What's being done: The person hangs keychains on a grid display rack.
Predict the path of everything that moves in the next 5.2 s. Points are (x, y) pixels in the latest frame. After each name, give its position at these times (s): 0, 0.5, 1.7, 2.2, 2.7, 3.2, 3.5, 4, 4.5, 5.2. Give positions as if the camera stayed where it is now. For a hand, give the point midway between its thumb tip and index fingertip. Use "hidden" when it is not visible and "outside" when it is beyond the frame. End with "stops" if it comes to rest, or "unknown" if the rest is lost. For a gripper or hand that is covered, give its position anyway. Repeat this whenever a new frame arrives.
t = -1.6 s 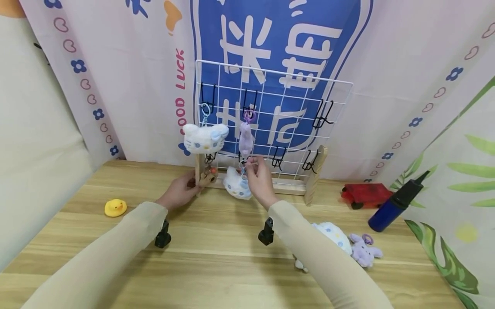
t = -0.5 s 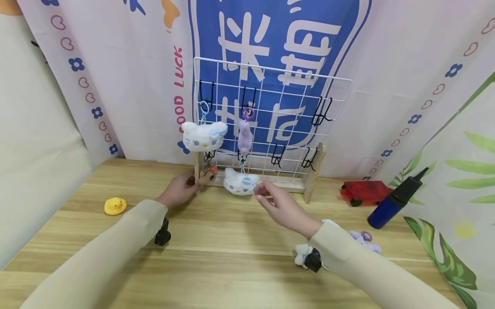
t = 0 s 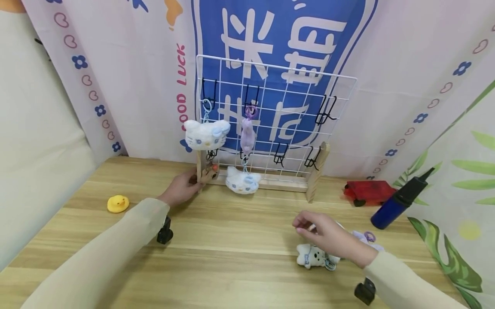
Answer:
small white dog plush keychain: (312, 256) (312, 256) (314, 255) (313, 255) (307, 251) (302, 232) (302, 218) (284, 192) (277, 185) (274, 186)
right hand: (286, 228) (315, 258) (322, 266) (322, 263) (319, 243) (312, 216) (305, 197) (287, 174) (281, 168) (278, 170)

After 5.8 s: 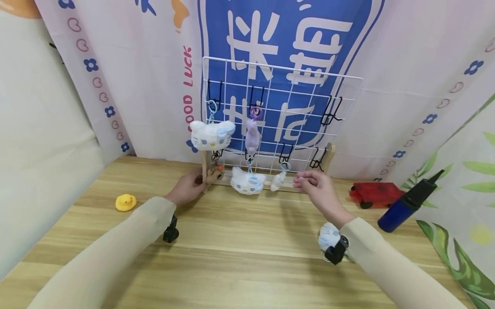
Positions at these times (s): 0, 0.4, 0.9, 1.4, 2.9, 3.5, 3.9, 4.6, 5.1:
white cat-head plush keychain: (331, 238) (331, 238) (331, 238) (340, 234) (339, 230) (337, 231) (334, 237) (330, 232) (326, 217)
right hand: (291, 178) (299, 212) (318, 250) (317, 257) (320, 258) (321, 253) (323, 239) (333, 214) (331, 193)

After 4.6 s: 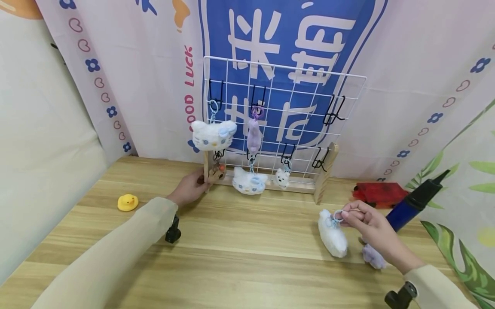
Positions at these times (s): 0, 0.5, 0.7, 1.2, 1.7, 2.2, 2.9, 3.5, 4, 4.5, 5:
white cat-head plush keychain: (333, 233) (329, 218) (325, 207) (334, 176) (333, 153) (325, 152) stops
right hand: (335, 215) (334, 193) (335, 182) (345, 146) (343, 119) (333, 120) (335, 122) (351, 171) (373, 230) (374, 239) (374, 241)

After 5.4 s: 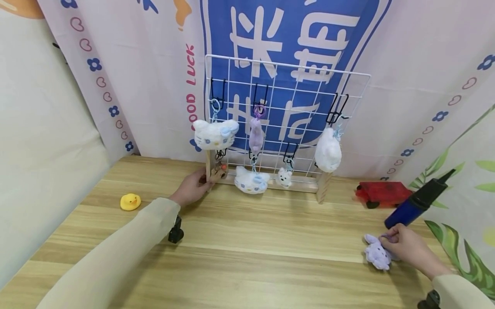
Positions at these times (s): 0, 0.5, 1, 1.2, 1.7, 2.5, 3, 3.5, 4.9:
purple bunny plush keychain: (378, 253) (379, 252) (378, 252) (377, 255) (368, 254) (338, 222) (330, 207) (321, 193) (319, 192)
right hand: (378, 239) (378, 238) (377, 235) (374, 234) (362, 225) (346, 205) (336, 189) (328, 175) (324, 173)

